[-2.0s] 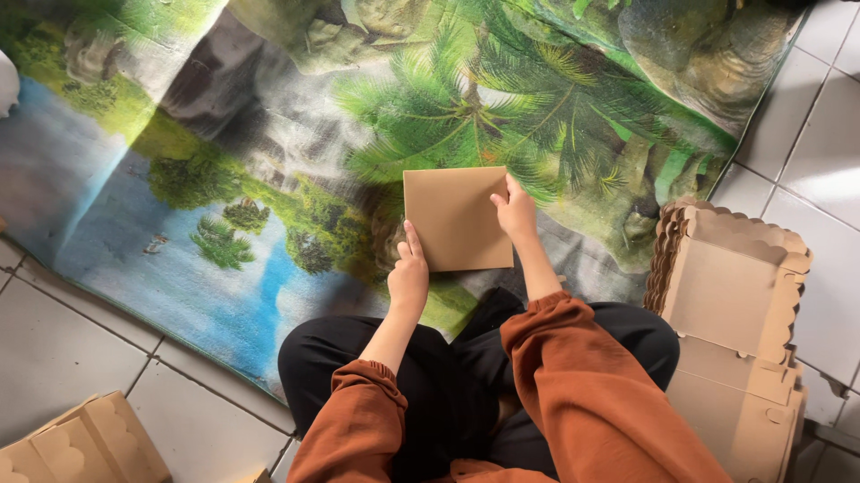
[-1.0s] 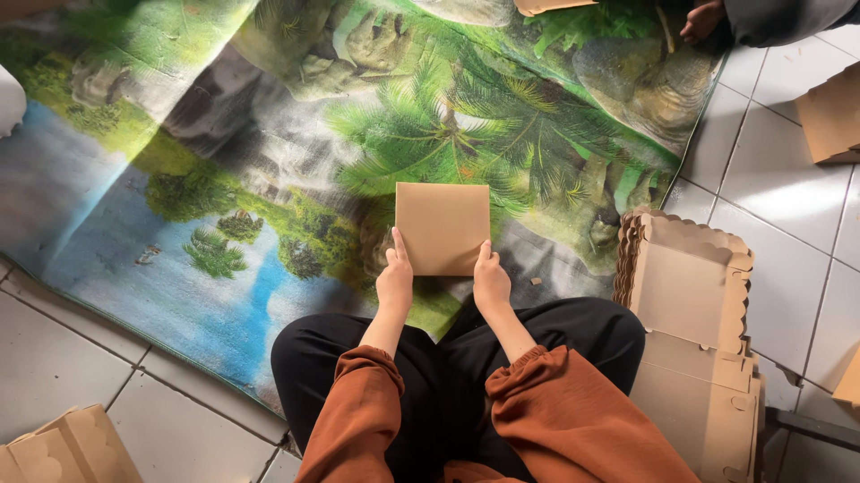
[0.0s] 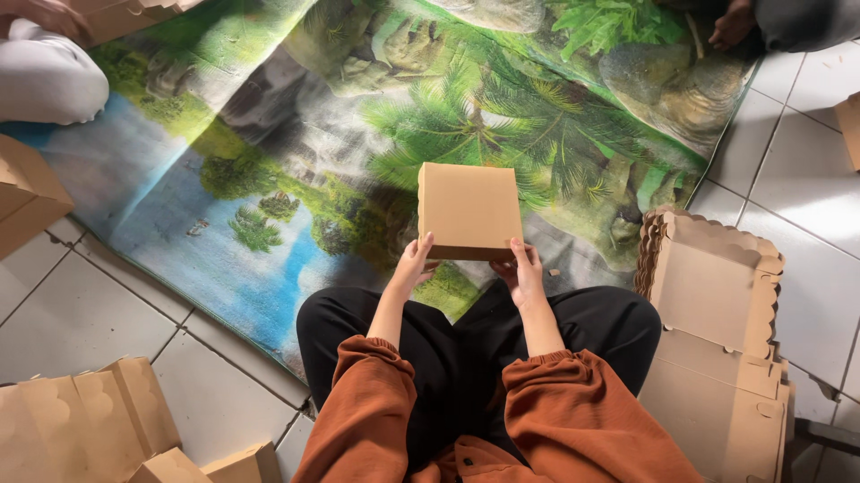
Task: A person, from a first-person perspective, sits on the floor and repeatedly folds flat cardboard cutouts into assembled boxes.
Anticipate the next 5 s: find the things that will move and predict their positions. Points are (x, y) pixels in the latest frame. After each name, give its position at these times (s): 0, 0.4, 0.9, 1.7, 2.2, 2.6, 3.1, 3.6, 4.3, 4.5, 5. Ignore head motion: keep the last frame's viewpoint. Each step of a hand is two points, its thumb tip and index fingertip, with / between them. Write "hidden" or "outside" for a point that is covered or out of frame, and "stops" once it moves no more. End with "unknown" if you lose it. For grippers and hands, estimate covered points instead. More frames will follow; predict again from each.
assembled brown cardboard box: (469, 211) (457, 209) (393, 176) (189, 370) (207, 376) (198, 381) (220, 379) (233, 354) stops
scalloped cardboard box cutout: (711, 352) (711, 352) (711, 352) (711, 352) (711, 352) (711, 352) (711, 352) (711, 352) (735, 366) (750, 363) (766, 372)
left hand: (433, 230)/(414, 240) (421, 226)/(417, 239) (379, 219)/(375, 226) (198, 431)/(212, 434) (241, 408)/(248, 430) (284, 354)/(250, 330) (291, 352)/(280, 334) (615, 474)/(630, 467) (638, 469)/(642, 456) (634, 480)/(666, 449) (681, 464)/(675, 419)
right hand: (515, 238)/(518, 249) (507, 231)/(510, 239) (498, 255)/(499, 251) (500, 256)/(499, 251) (499, 257)/(498, 252) (497, 259)/(496, 252) (532, 276)/(527, 261) (714, 402)/(700, 385) outside/(637, 463) outside/(638, 462) outside

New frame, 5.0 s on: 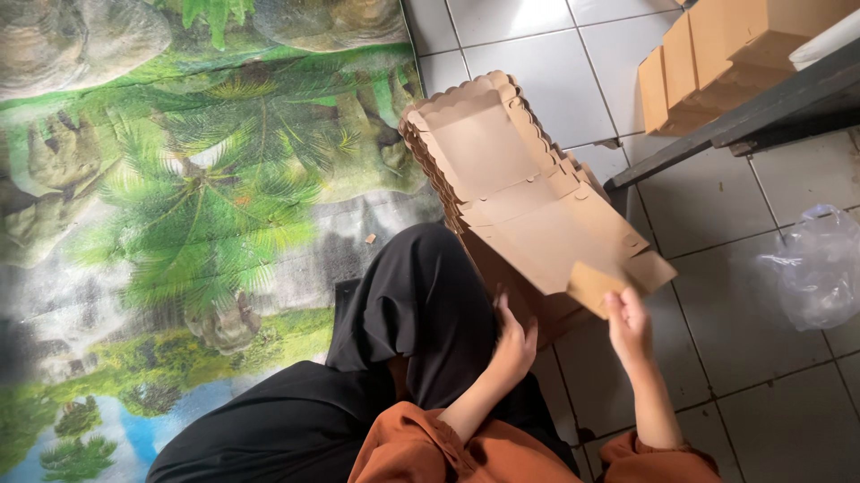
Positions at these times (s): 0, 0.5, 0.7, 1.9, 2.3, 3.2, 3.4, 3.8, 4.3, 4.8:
scalloped cardboard box cutout: (527, 204) (522, 213) (494, 224) (199, 246) (211, 238) (210, 241) (210, 240) (209, 242) (208, 240) (214, 236)
left hand: (532, 318)/(507, 289) (482, 256)/(519, 254) (475, 303)/(479, 286) (213, 343)/(188, 352) (250, 317)/(248, 304) (311, 300)/(302, 273) (311, 292)/(310, 273) (315, 294)/(312, 275) (320, 306)/(316, 276) (325, 299)/(323, 272)
right hand: (610, 298)/(610, 311) (529, 336)/(524, 318) (483, 369)/(472, 353) (309, 247)/(296, 246) (337, 244)/(339, 219) (339, 278)/(325, 270) (345, 281)/(325, 270) (338, 285)/(318, 273) (319, 270)/(299, 258) (321, 272)/(312, 257)

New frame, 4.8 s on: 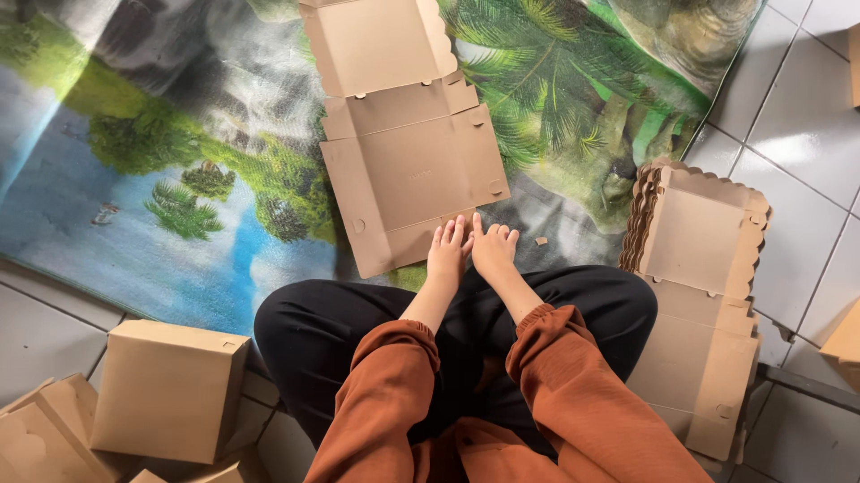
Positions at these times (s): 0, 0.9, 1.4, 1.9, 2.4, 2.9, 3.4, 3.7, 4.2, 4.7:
left hand: (459, 259)/(474, 236) (363, 233)/(371, 208) (359, 261)/(343, 244) (419, 280)/(419, 246) (408, 284)/(407, 256) (415, 292)/(410, 284) stops
right hand: (474, 235)/(475, 215) (482, 268)/(485, 237) (489, 257)/(486, 215) (463, 262)/(442, 229) (442, 266)/(415, 240) (418, 278)/(398, 258) (416, 277)/(396, 255) (414, 273)/(398, 257) (422, 266)/(401, 249) (415, 267)/(398, 249)

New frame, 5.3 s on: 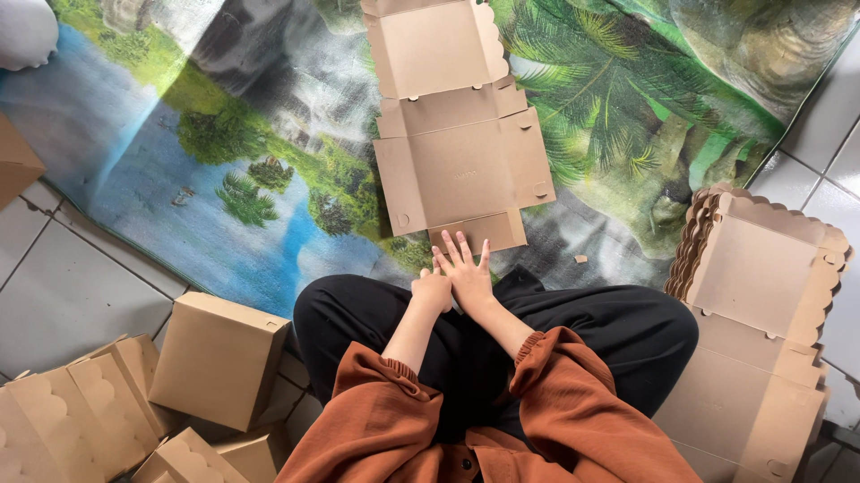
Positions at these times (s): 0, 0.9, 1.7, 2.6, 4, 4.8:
scalloped cardboard box cutout: (451, 126) (451, 125) (454, 125) (451, 131) (453, 124) (473, 147)
left hand: (444, 300)/(444, 287) (441, 289)/(438, 270) (449, 276)/(447, 276) (445, 273)/(439, 272) (460, 246)/(407, 234) (453, 264)/(444, 258)
right hand: (447, 267)/(433, 247) (445, 266)/(433, 249) (450, 247)/(429, 228) (492, 263)/(476, 230) (507, 248)/(492, 218) (537, 252)/(529, 246)

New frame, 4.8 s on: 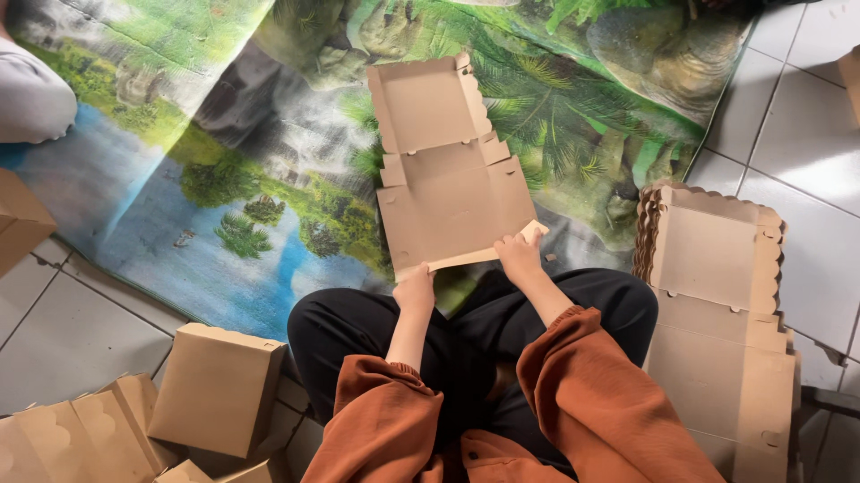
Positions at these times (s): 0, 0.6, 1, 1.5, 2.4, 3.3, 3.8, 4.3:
left hand: (435, 274)/(427, 270) (431, 266)/(422, 265) (442, 277)/(432, 285) (456, 273)/(461, 263) (456, 289)/(470, 262) (453, 296)/(469, 261) stops
right hand: (510, 254)/(502, 250) (499, 237)/(485, 233) (500, 244)/(496, 238) (486, 238)/(509, 216) (478, 272)/(489, 243) (478, 285)/(474, 258) unknown

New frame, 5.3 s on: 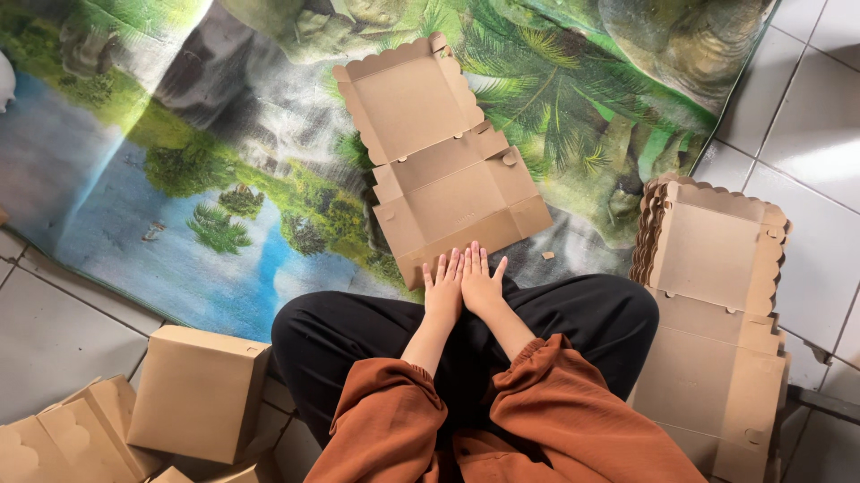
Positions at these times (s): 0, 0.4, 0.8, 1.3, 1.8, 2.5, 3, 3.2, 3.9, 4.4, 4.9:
scalloped cardboard box cutout: (434, 164) (427, 163) (424, 162) (428, 164) (426, 166) (431, 165) (429, 147) (426, 179) (425, 194) stops
left hand: (453, 290)/(462, 256) (453, 287)/(460, 254) (449, 302)/(457, 255) (446, 292)/(451, 261) (434, 282)/(452, 268) (464, 310)/(461, 294) (437, 275)/(447, 262) (427, 268)/(433, 257) (437, 282)/(442, 251) (434, 283)/(438, 253) (438, 267)/(455, 243)
right hand: (474, 282)/(468, 251) (467, 259)/(472, 234) (483, 250)/(486, 210) (500, 242)/(495, 203) (475, 281)/(474, 263) (468, 278)/(490, 246) (512, 226)/(539, 190) (540, 228)/(548, 195) (473, 279)/(449, 251) (478, 238)/(484, 226) (475, 267)/(461, 230)

